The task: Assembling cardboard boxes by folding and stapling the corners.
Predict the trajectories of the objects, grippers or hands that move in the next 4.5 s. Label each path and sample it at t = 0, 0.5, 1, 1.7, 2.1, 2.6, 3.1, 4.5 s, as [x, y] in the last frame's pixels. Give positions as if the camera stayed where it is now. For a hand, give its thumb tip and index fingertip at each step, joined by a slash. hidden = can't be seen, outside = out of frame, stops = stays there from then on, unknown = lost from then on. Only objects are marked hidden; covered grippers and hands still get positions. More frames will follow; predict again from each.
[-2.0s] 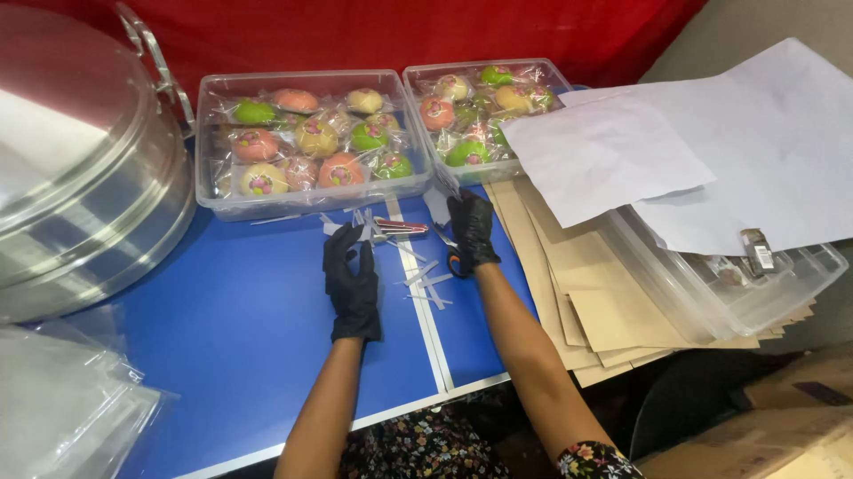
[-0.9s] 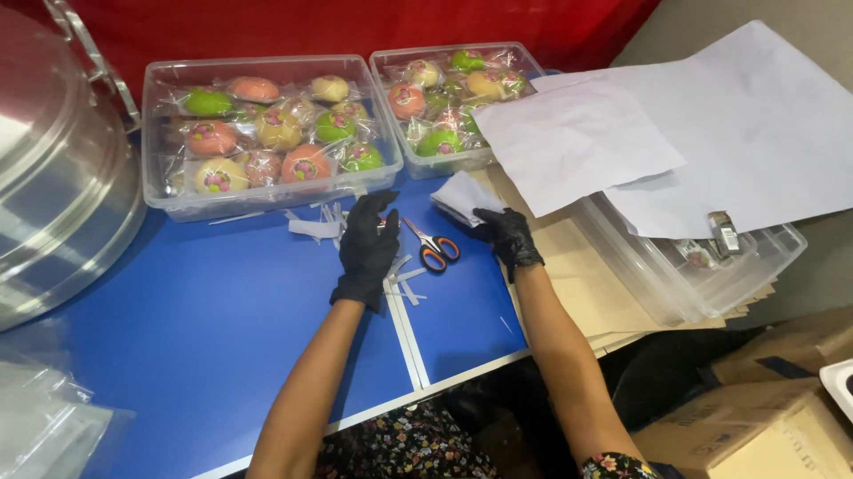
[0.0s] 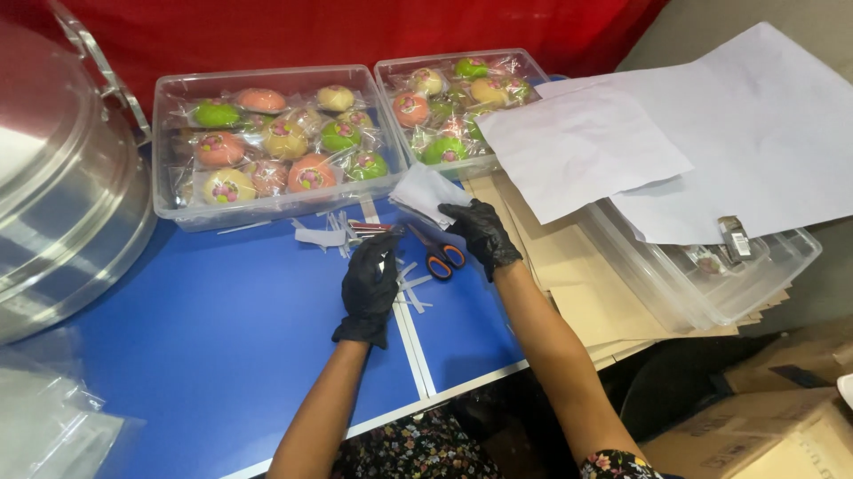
stack of small white paper squares: [428, 194] [425, 205] [420, 217] [467, 219] [499, 212] [482, 222] [436, 228] [407, 261]
smaller white paper sheet: [584, 150] [584, 150] [584, 150] [579, 144] [612, 70] [590, 113] [548, 114] [548, 114]
large white paper sheet: [740, 140] [740, 140] [740, 140] [774, 141] [786, 137] [781, 144] [741, 161] [741, 161]
small staple box: [734, 238] [734, 238] [734, 238] [734, 238] [734, 238] [734, 238] [732, 238] [498, 266]
left hand: [391, 249]/[395, 238] [397, 228]/[397, 223] [418, 214]/[406, 219] [448, 225]/[434, 224] [454, 247]/[480, 213] [452, 259]/[465, 225] [431, 224]/[416, 230] [410, 254]/[401, 256]
right hand: [435, 208]/[446, 202] [428, 217]/[440, 212] [444, 235]/[462, 207] [612, 184]/[611, 163] [674, 146]/[673, 132] [610, 161]/[619, 142] [695, 190]/[702, 166] [499, 254]/[501, 223]

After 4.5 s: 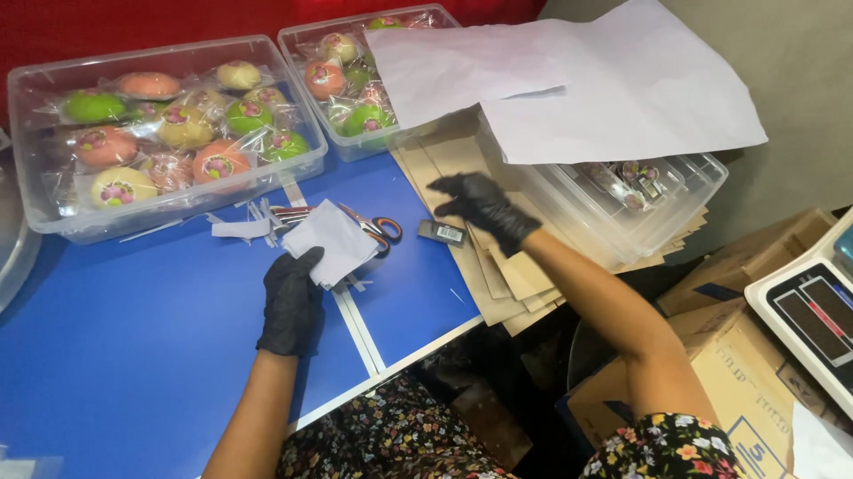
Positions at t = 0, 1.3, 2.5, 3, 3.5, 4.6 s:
stack of small white paper squares: [332, 242] [358, 233] [268, 288] [280, 296] stops
small staple box: [441, 233] [441, 233] [441, 233] [420, 229] [290, 272] [376, 171]
small clear tub of labels: [624, 182] [604, 168] [254, 334] [274, 316] [278, 314] [282, 311]
left hand: [333, 235]/[326, 238] [358, 226]/[345, 236] [252, 289]/[227, 264] [265, 295]/[251, 254] [262, 296]/[253, 253] [264, 302]/[250, 250]
right hand: [431, 221]/[429, 190] [609, 198]/[612, 169] [332, 311]/[322, 301] [428, 253]/[423, 221] [301, 294]/[287, 265] [301, 225]/[300, 208]

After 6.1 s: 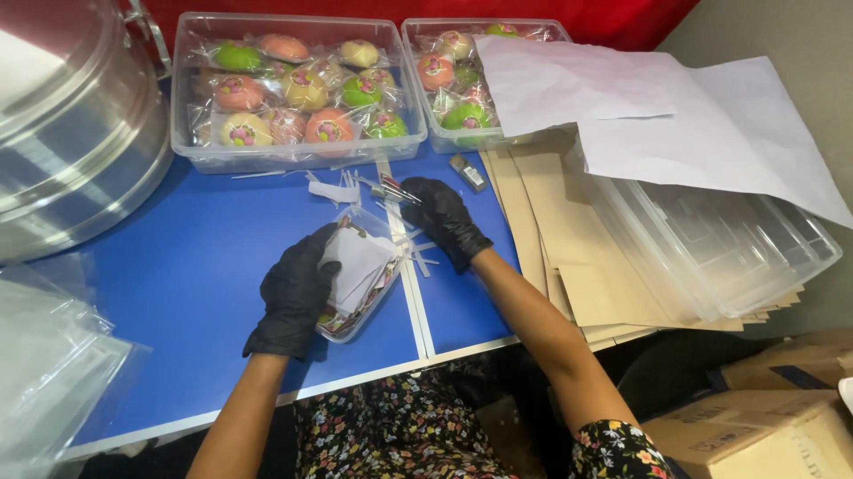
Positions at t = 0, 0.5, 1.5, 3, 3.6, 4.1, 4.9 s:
stack of small white paper squares: [356, 263] [354, 268] [349, 266] [439, 223] [737, 186] [739, 204] [728, 208]
small clear tub of labels: [357, 279] [357, 280] [349, 276] [442, 237] [719, 207] [713, 217] [709, 216]
red and silver stapler: [397, 192] [469, 163] [481, 168] stops
orange-handled scissors: [451, 228] [451, 228] [490, 170] [509, 190] stops
left hand: [338, 263]/[333, 224] [341, 265]/[326, 229] [298, 250]/[293, 239] [398, 213]/[401, 196] [425, 234]/[426, 216] [442, 253]/[445, 236] [618, 232]/[622, 220]
right hand: [399, 210]/[405, 184] [473, 179]/[477, 159] [482, 178]/[493, 150] [477, 276]/[463, 263] [789, 238]/[764, 238] [715, 241]/[705, 249] [737, 227]/[786, 203]

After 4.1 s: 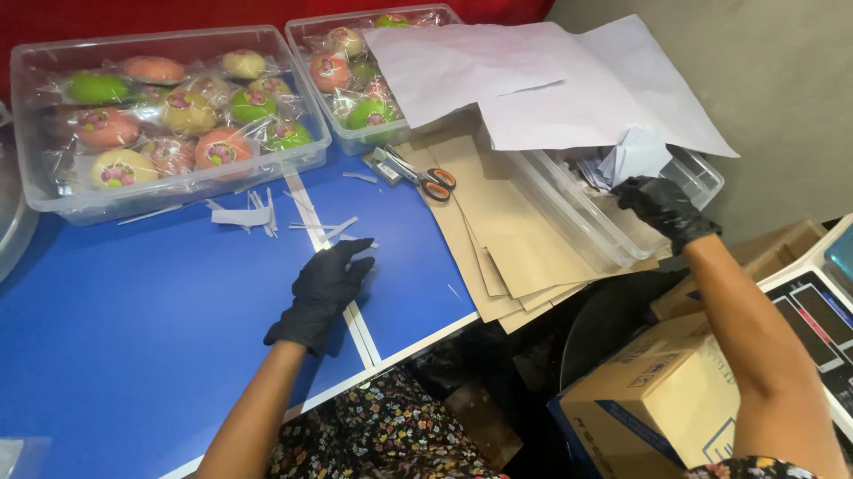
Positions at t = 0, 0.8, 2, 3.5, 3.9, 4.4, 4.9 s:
stack of small white paper squares: [634, 157] [627, 161] [598, 171] stops
small clear tub of labels: [616, 173] [613, 172] [595, 175] stops
white paper scraps: [287, 222] [287, 222] [287, 222] [302, 239] [328, 285] [364, 293] [474, 394]
left hand: [369, 259]/[370, 240] [531, 204]/[533, 192] [543, 239]/[560, 211] [235, 235]/[193, 218] [223, 230]/[188, 210] [346, 306]/[294, 246] [405, 299]/[385, 261]
right hand: [621, 195]/[615, 203] [637, 179]/[671, 149] [599, 162]/[606, 158] [272, 256]/[249, 222] [245, 248]/[218, 210] [338, 241]/[316, 222] [395, 266]/[382, 245]

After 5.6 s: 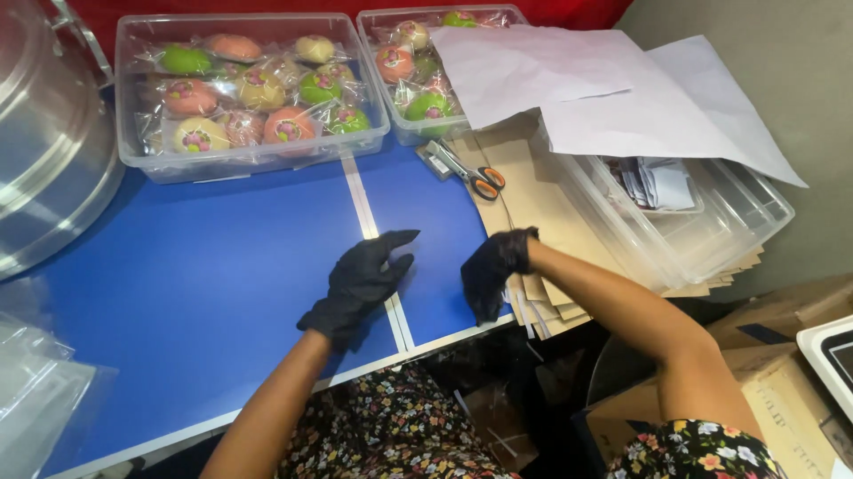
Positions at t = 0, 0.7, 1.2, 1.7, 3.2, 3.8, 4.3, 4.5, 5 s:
large clear plastic bin: [669, 202] [669, 202] [669, 202] [669, 202] [658, 196] [653, 185] [648, 185] stops
flat brown cardboard sheet: [540, 213] [540, 213] [540, 213] [526, 234] [540, 224] [564, 228] [550, 238] [545, 242] [537, 240]
left hand: [411, 257]/[414, 233] [443, 242]/[439, 233] [524, 278]/[529, 281] [511, 245]/[507, 233] [547, 258]/[534, 262] [563, 240]/[553, 252] [518, 247]/[525, 240] [470, 230]/[480, 226] [471, 210]/[462, 210]
right hand: [453, 235]/[442, 247] [517, 199]/[514, 185] [525, 221]/[523, 201] [516, 214]/[521, 194] [562, 174]/[568, 164] [568, 190]/[579, 151] [566, 183]/[583, 143] [559, 184]/[575, 144] [558, 185]/[572, 146]

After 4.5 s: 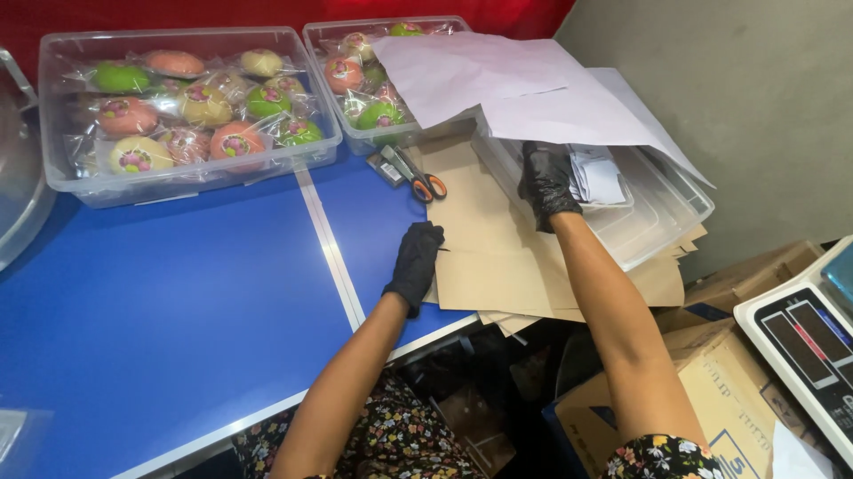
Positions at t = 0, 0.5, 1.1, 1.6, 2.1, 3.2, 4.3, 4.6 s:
flat brown cardboard sheet: [504, 242] [497, 241] [495, 240] [498, 251] [501, 256] [505, 263] [502, 271] [426, 293]
left hand: [433, 236]/[443, 231] [434, 216]/[425, 217] [434, 213]/[427, 212] [450, 194]/[445, 193] [476, 209]/[464, 203] [510, 204]/[498, 197] [469, 250]/[459, 237] [332, 270]/[331, 255]

